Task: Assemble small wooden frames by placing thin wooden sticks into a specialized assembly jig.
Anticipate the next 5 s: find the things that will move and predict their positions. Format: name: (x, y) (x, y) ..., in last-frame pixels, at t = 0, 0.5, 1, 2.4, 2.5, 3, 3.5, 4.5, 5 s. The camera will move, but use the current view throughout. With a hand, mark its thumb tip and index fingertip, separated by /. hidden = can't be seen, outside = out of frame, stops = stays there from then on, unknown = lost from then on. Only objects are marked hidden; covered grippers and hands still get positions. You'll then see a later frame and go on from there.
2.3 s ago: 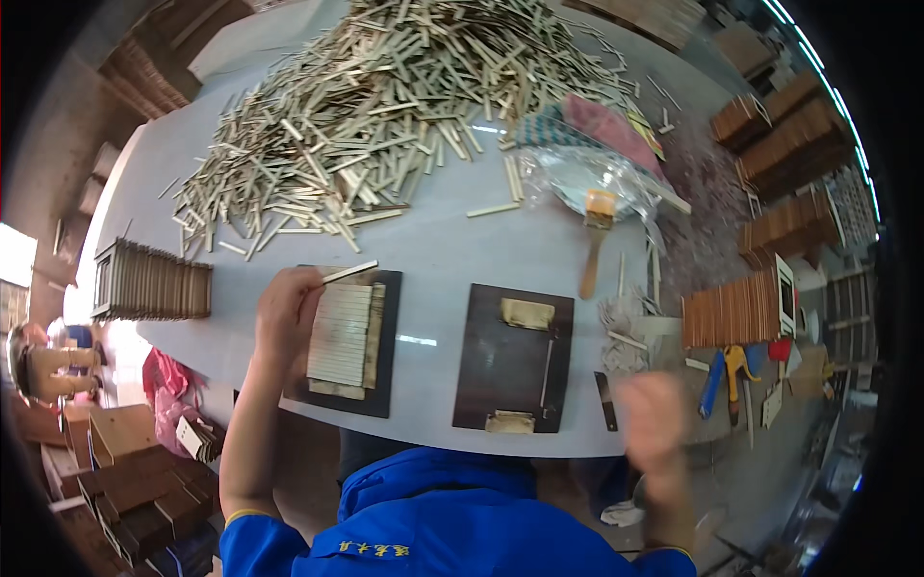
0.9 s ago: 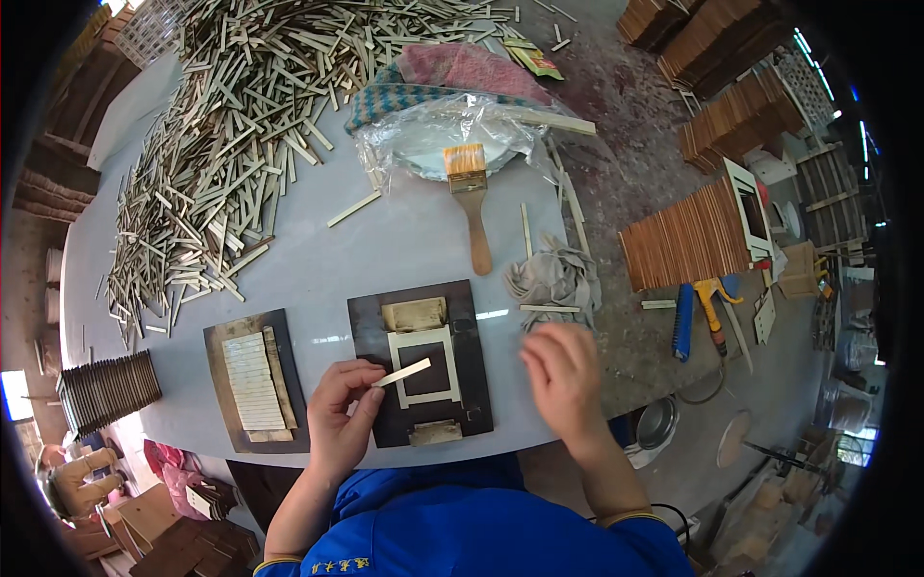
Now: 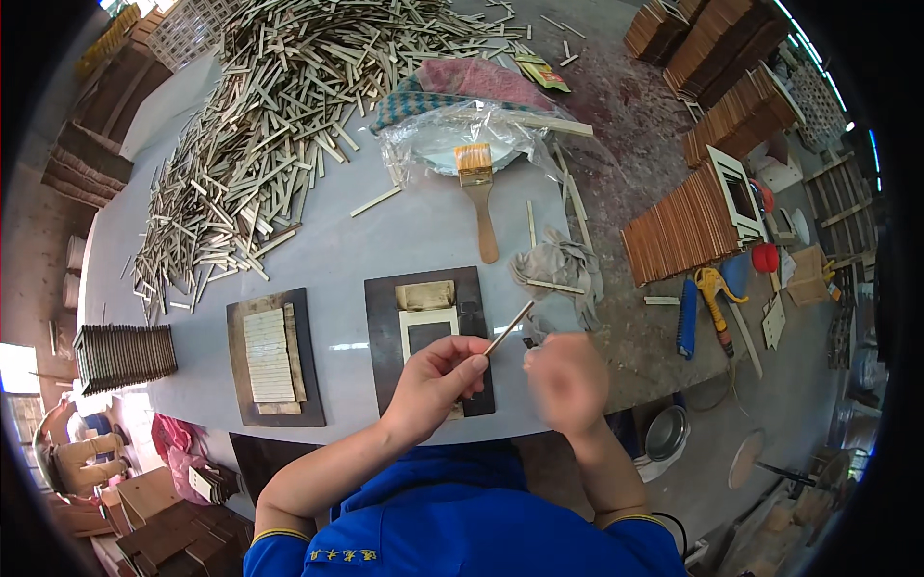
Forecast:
thin pale wooden stick: (507, 330) (505, 340) (476, 348) (429, 323) stops
left hand: (479, 361)/(487, 350) (479, 374)/(486, 361) (439, 373)/(446, 360) (403, 342)/(405, 333) (404, 341)/(406, 331) (402, 339)/(405, 328) (399, 337)/(401, 324) (402, 374)/(405, 343) (438, 369)/(418, 321)
right hand: (532, 362)/(533, 360) (513, 351)/(503, 334) (537, 338)/(527, 315) (444, 383)/(458, 340) (444, 385)/(457, 337) (444, 385)/(451, 336) (446, 388)/(443, 324) stops

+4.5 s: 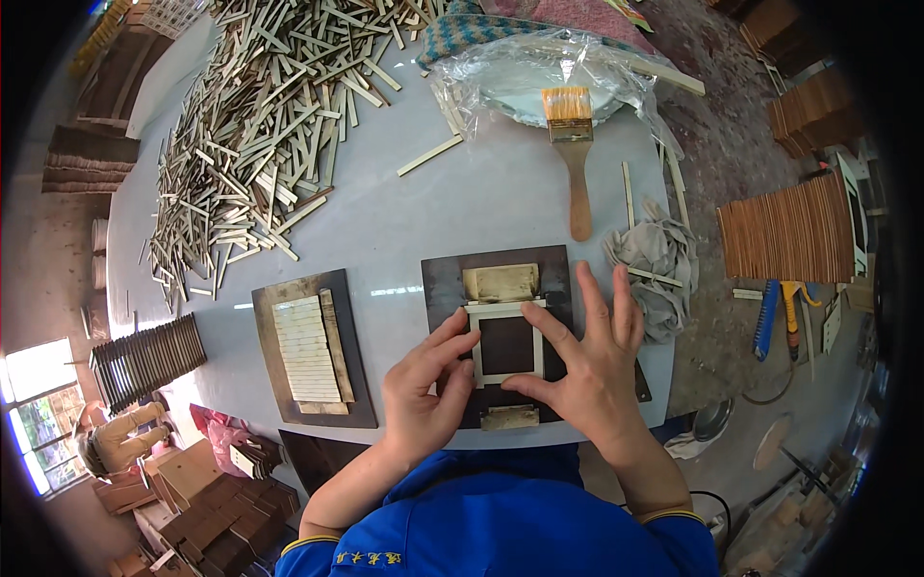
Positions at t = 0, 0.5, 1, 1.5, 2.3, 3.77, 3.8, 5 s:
thin pale wooden stick: (504, 307) (504, 307) (504, 305) (505, 329) stops
pale rectangular wooden frame: (507, 345) (507, 345) (507, 342) (508, 365) stops
thin pale wooden stick: (316, 398) (316, 398) (316, 398) (316, 398) (316, 398) (315, 399) (314, 399) (355, 435)
left hand: (466, 370)/(472, 335) (508, 361)/(487, 305) (499, 369)/(482, 312) (499, 421)/(496, 381) (429, 510)/(438, 487) (310, 391)/(310, 395) (310, 391)/(310, 395) (374, 457)/(374, 441)
right hand: (515, 377)/(527, 307) (513, 376)/(524, 306) (508, 380)/(523, 314) (521, 409)/(532, 376) (538, 496)/(528, 494) (380, 419)/(358, 406) (380, 420)/(358, 407) (391, 442)/(372, 401)

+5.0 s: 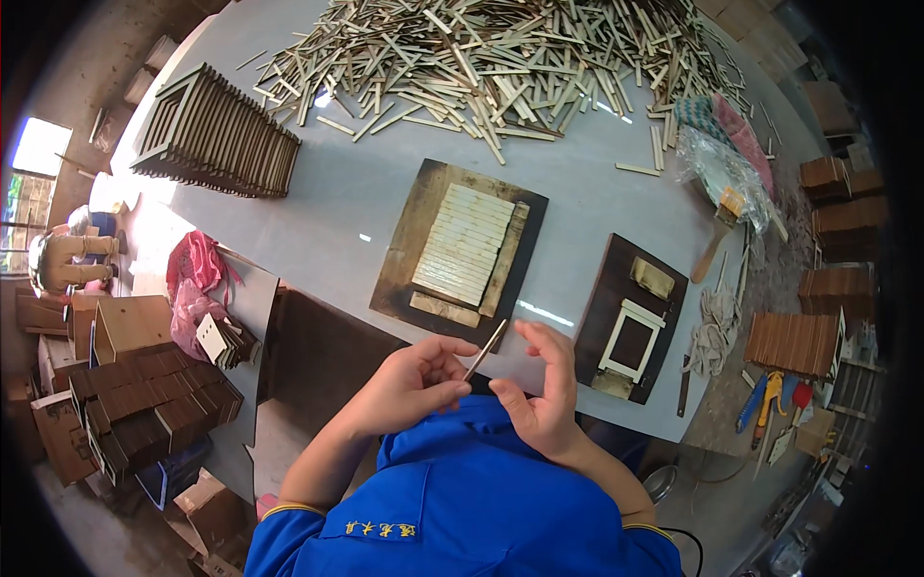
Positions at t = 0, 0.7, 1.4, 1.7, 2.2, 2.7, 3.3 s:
thin pale wooden stick: (485, 351) (607, 383) (615, 368) stops
left hand: (465, 387)/(472, 369) (562, 396)/(569, 390) (568, 359)/(580, 353) (569, 360)/(580, 355) (569, 361)/(581, 353) (568, 389)/(582, 362) (576, 388)/(592, 357)
right hand: (493, 375)/(515, 324) (626, 370)/(652, 328) (600, 395)/(615, 371) (593, 395)/(609, 369) (589, 395)/(604, 366) (593, 392)/(606, 367) (597, 391)/(611, 368)

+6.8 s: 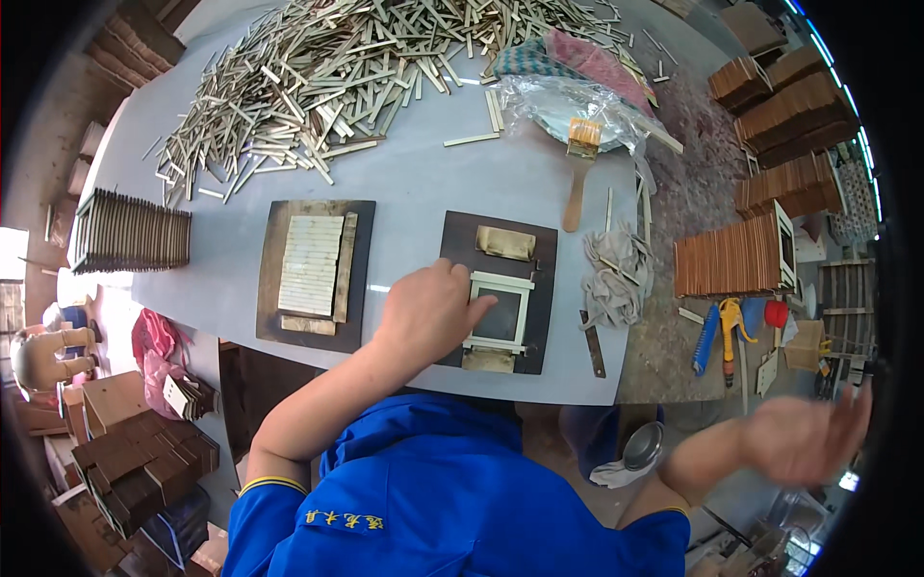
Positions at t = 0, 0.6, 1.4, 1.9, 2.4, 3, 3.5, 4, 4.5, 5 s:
thin pale wooden stick: (502, 280) (500, 277) (205, 201) (76, 204) (90, 199) (94, 197) (95, 195) (105, 182) stops
pale rectangular wooden frame: (497, 314) (496, 308) (212, 247) (88, 226) (99, 218) (103, 215) (105, 215) (113, 202) (112, 199) (115, 193)
thin pale wooden stick: (495, 346) (492, 337) (232, 283) (97, 247) (106, 241) (109, 238) (108, 239) (118, 223) (118, 217) (121, 212)
pale rectangular wooden frame: (785, 247) (782, 237) (592, 265) (492, 301) (488, 299) (490, 298) (491, 297) (526, 280) (529, 275) (533, 273)
left hand: (472, 296)/(450, 294) (466, 284)/(451, 293) (183, 232)/(172, 247) (71, 220)/(72, 240) (85, 210)/(81, 229) (91, 208)/(85, 229) (91, 209)/(85, 229) (98, 201)/(94, 218) stops
right hand: (822, 427)/(852, 418) (780, 268)/(785, 253) (583, 313)/(589, 303) (467, 344)/(469, 333) (466, 337)/(467, 331) unknown

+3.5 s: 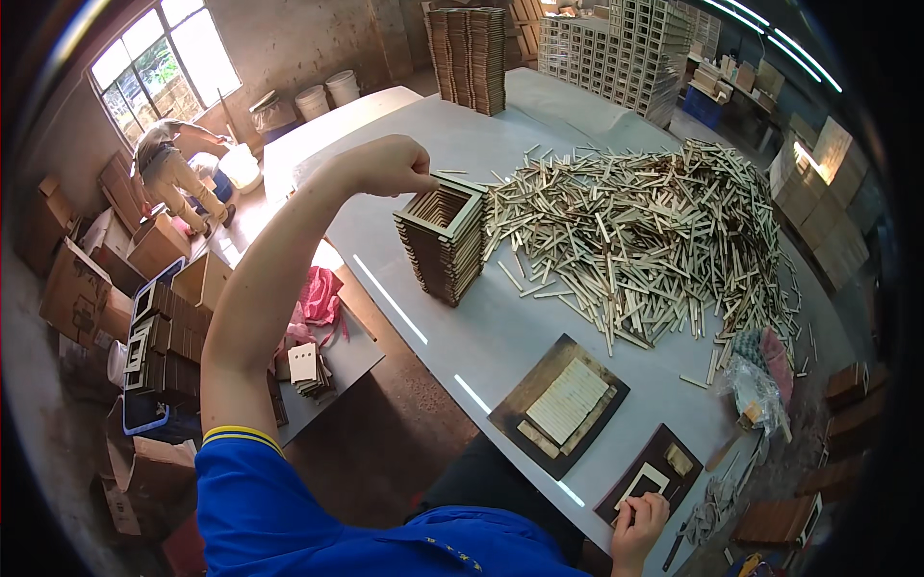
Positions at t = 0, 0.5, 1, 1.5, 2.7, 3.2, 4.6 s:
thin pale wooden stick: (453, 186) (468, 186) (469, 183) (474, 182) hidden hidden hidden
pale rectangular wooden frame: (442, 208) (455, 206) (457, 203) (463, 201) (442, 198) stops
thin pale wooden stick: (423, 225) (440, 223) (445, 220) (451, 219) hidden hidden hidden
pale rectangular wooden frame: (644, 489) (652, 488) (655, 486) (656, 486) (659, 472) (644, 489) (639, 495)
left hand: (430, 186)/(407, 191) (439, 187)/(418, 191) (445, 189)/(422, 193) (442, 183)/(422, 187) (479, 462)/(487, 445) (559, 405)/(569, 393) (591, 445)/(605, 437)
right hand: (620, 505)/(627, 503) (634, 499)/(636, 496) (640, 497)/(641, 494) (641, 495)/(643, 492) (651, 486)/(654, 478) (633, 511)/(647, 500) (622, 514)/(640, 507)

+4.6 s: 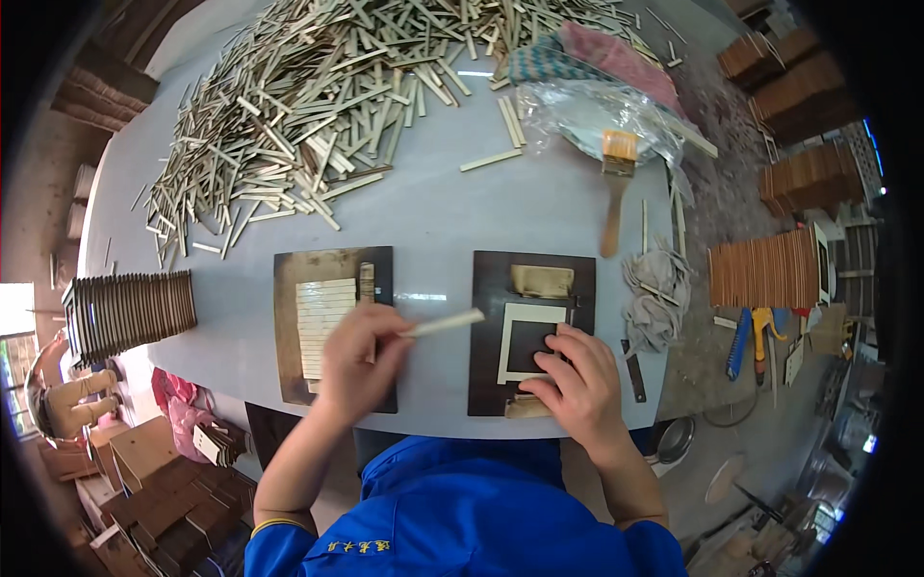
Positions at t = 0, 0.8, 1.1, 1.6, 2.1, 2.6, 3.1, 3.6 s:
pale rectangular wooden frame: (531, 343) (531, 337) (531, 336) (533, 337) (532, 337) (548, 331) (548, 331) (542, 337)
thin pale wooden stick: (442, 325) (517, 360) (515, 343) (528, 337) (525, 331) (552, 344) (534, 327) (538, 318)
left hand: (405, 344)/(408, 329) (489, 377)/(495, 361) (484, 363)/(491, 346) (495, 357)/(498, 345) (491, 355)/(497, 342) (515, 364)/(522, 352) (495, 342)/(503, 329) (497, 324)/(504, 316)
right hand: (527, 378)/(541, 361) (531, 371)/(549, 365) (531, 370)/(553, 368) (530, 371)/(552, 368) (530, 370)/(554, 366) (546, 349)/(605, 293) (550, 372)/(585, 337) (538, 375)/(565, 340)

